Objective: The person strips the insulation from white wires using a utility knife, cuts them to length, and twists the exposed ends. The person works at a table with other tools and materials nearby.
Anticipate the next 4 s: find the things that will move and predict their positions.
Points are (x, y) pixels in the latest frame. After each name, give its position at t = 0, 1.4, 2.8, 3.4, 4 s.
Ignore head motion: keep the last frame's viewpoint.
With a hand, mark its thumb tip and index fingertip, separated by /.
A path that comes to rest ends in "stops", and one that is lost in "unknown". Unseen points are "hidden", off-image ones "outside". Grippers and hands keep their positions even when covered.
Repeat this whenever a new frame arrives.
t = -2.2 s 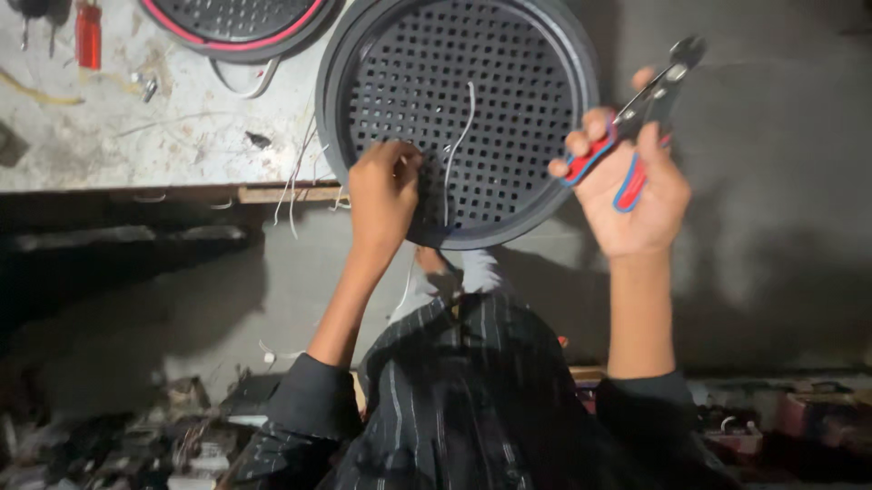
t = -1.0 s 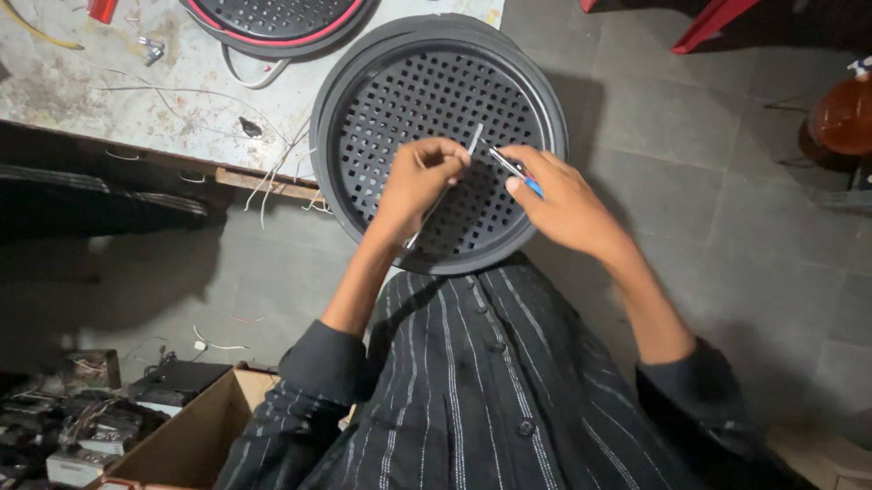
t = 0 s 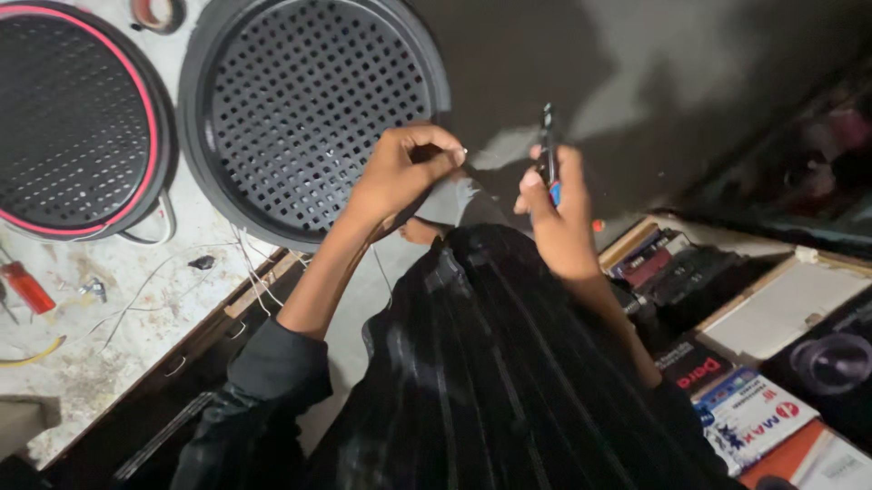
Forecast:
wire stripper with red and blue handles: (550, 157) (511, 117) (508, 108) (493, 49) (499, 39)
short white twin wire: (425, 184) (436, 166) (454, 176) (498, 140) (513, 132)
left hand: (458, 154)/(460, 156) (459, 132)/(466, 130) (470, 128)/(475, 127) (471, 90)/(447, 93) (482, 87)/(440, 95)
right hand: (519, 174)/(527, 152) (499, 142)/(501, 115) (485, 135)/(493, 102) (487, 85)/(477, 51) (499, 79)/(483, 47)

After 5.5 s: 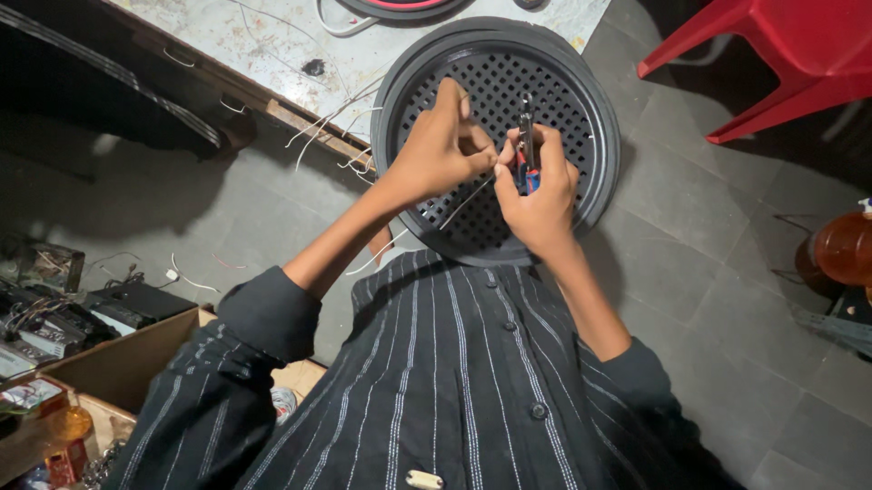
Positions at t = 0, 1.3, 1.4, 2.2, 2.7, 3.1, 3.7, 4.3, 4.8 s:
wire stripper with red and blue handles: (527, 147) (506, 150) (504, 149) (532, 149) (510, 194) (511, 208) (494, 228) (616, 338) (522, 236)
short white twin wire: (469, 199) (449, 195) (450, 194) (468, 202) (468, 201) (467, 200) (460, 201) (448, 186) (463, 196)
left hand: (491, 154)/(462, 115) (481, 147)/(453, 104) (480, 145)/(452, 105) (489, 164)/(492, 172) (489, 163)/(491, 164) (501, 173)/(497, 179) (493, 195)/(490, 195) (481, 177)/(481, 181) (497, 199)/(502, 199)
right hand: (500, 164)/(518, 134) (491, 156)/(502, 128) (489, 155)/(501, 129) (506, 156)/(518, 140) (501, 205)/(507, 188) (502, 219)/(506, 213) (484, 232)/(492, 232) (607, 326)/(607, 332) (514, 247)/(531, 215)

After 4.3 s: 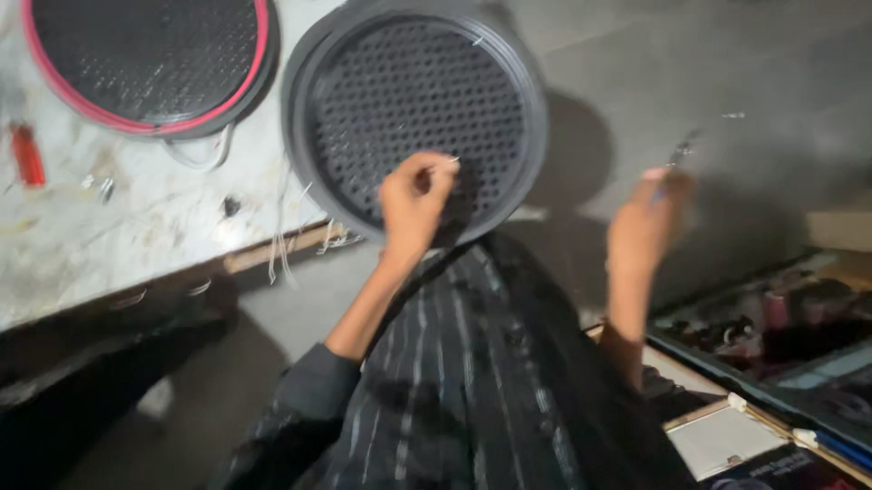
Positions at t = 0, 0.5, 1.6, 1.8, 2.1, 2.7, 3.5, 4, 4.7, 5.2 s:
wire stripper with red and blue handles: (673, 166) (525, 171) (534, 169) (536, 170) (737, 68) (565, 70) (535, 75) (458, 39) (473, 75) (432, 74)
short white twin wire: (436, 197) (453, 190) (464, 200) (466, 202) (433, 210) (365, 184) stops
long thin white wire: (172, 194) (172, 194) (172, 194) (172, 194) (172, 194) (172, 194) (124, 167) (239, 173) (409, 181) (413, 184)
left hand: (448, 154)/(451, 156) (477, 156)/(481, 152) (487, 165)/(490, 163) (493, 166)/(494, 165) (435, 171)/(436, 171) (238, 199)/(236, 202) (11, 204)/(13, 220) (32, 208)/(45, 200) (390, 87)/(388, 92) (388, 126)/(392, 123)
right hand: (657, 165)/(661, 167) (527, 186)/(517, 148) (529, 178)/(522, 150) (532, 182)/(529, 159) (720, 59)/(703, 62) (549, 84)/(558, 32) (515, 86)/(522, 37) (438, 70)/(438, 32) (455, 92)/(448, 73) (414, 119)/(413, 85)

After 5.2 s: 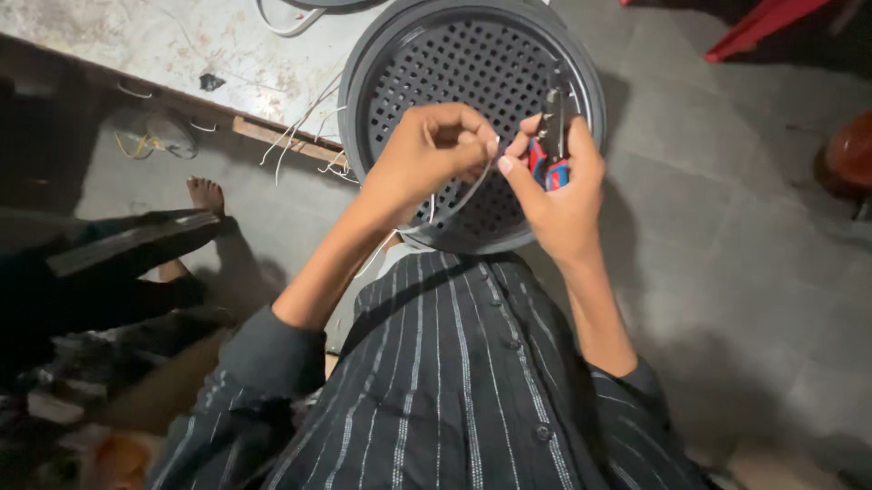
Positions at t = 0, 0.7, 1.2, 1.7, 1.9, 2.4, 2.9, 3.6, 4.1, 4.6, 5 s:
wire stripper with red and blue handles: (550, 136) (493, 135) (479, 163) (460, 185) (447, 192) (451, 175) (480, 148) (492, 167) (488, 171) (468, 170) (452, 167)
long thin white wire: (456, 207) (375, 221) (360, 224) (399, 237) (333, 230) (365, 213) (415, 185) (384, 211) (368, 208) (345, 197) (330, 189)
left hand: (483, 148)/(487, 148) (452, 153)/(447, 141) (439, 168)/(443, 159) (435, 181)/(439, 177) (430, 176)/(429, 169) (434, 154)/(433, 160) (439, 128)/(441, 131) (473, 119)/(468, 113) (477, 123)/(473, 118) (459, 130)/(461, 121) (450, 127)/(452, 120)
right hand: (508, 159)/(529, 132) (463, 153)/(474, 121) (453, 173)/(465, 145) (441, 180)/(452, 157) (438, 179)/(446, 157) (440, 170)/(450, 148) (458, 160)/(471, 139) (476, 175)/(485, 158) (477, 176)/(488, 175) (457, 177)/(467, 182) (446, 171)/(454, 180)

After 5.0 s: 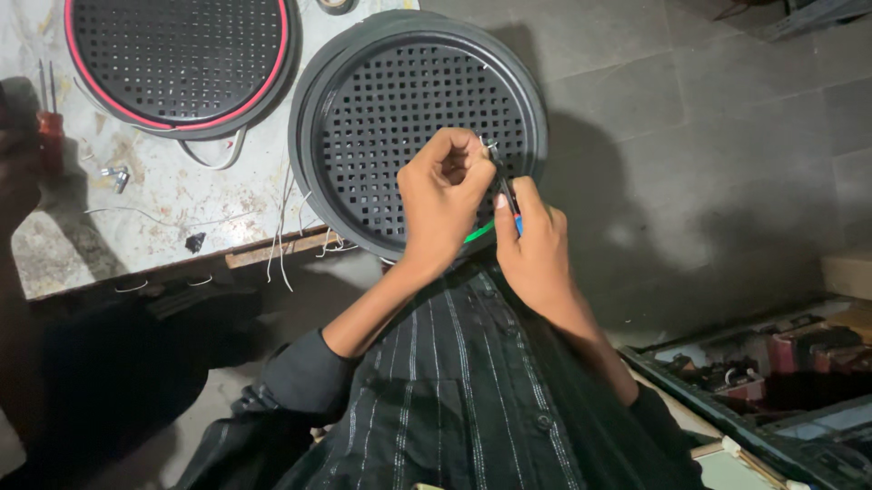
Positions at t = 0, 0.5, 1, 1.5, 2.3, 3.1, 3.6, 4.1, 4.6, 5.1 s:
wire stripper with red and blue handles: (508, 193) (624, 157) (514, 183) (523, 181) (603, 49) (413, 94) stops
short white twin wire: (437, 252) (437, 252) (437, 252) (437, 252) (437, 252) (437, 252) (437, 231) (428, 294) (403, 283) (396, 279)
long thin white wire: (398, 263) (435, 127) (405, 260) (412, 258) (412, 269) (415, 261) (422, 258) (442, 267) (436, 262) (437, 256)
left hand: (482, 161)/(480, 154) (451, 134)/(454, 133) (471, 154)/(477, 156) (476, 153)/(481, 158) (404, 176)/(409, 177) (415, 156)/(416, 163) (432, 153)/(436, 157) (438, 153)/(443, 159) stops
right hand: (499, 197)/(510, 199) (591, 159)/(587, 157) (504, 184)/(502, 164) (514, 182)/(510, 178) (578, 59)/(575, 45) (453, 138)/(451, 135) (449, 164)/(454, 158) (455, 163)/(456, 157) (458, 157)/(460, 150) (460, 153)/(460, 148)

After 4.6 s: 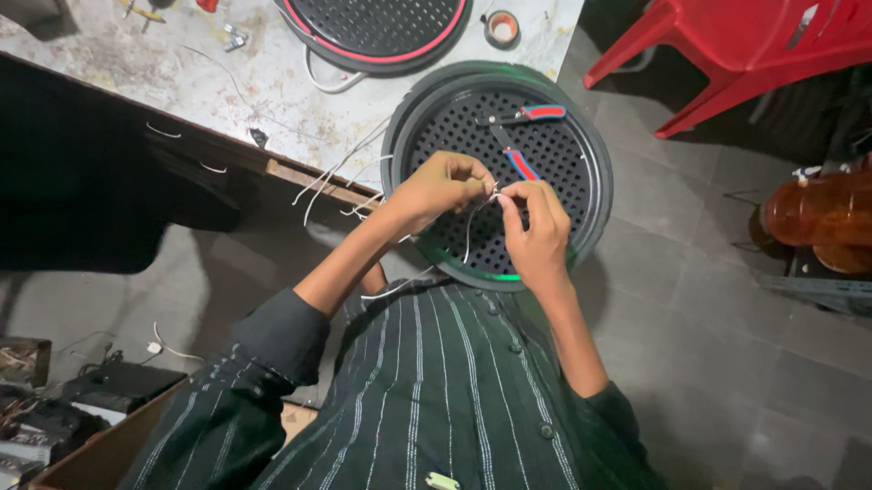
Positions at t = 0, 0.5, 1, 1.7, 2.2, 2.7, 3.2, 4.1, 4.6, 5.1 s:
short white twin wire: (473, 215) (467, 208) (456, 205) (443, 206) (448, 207) (450, 216) (449, 213) (477, 207) (481, 203) (499, 206)
long thin white wire: (425, 272) (430, 267) (427, 267) (427, 265) (428, 263) (428, 262) (428, 263) (489, 206) (433, 261) (492, 202)
left hand: (483, 190)/(490, 194) (487, 193)/(492, 197) (486, 186)/(493, 190) (496, 192)/(500, 199) (497, 195)/(505, 199) (498, 203)/(496, 194) (499, 203)/(500, 198) (500, 203)/(501, 197) stops
right hand: (505, 199)/(511, 194) (508, 197)/(511, 193) (516, 202)/(518, 200) (514, 196)/(518, 193) (513, 198)/(519, 195) (509, 205)/(512, 212) (525, 211)/(529, 201) (503, 213)/(504, 212) (516, 208)/(522, 204) (526, 213)/(531, 205)

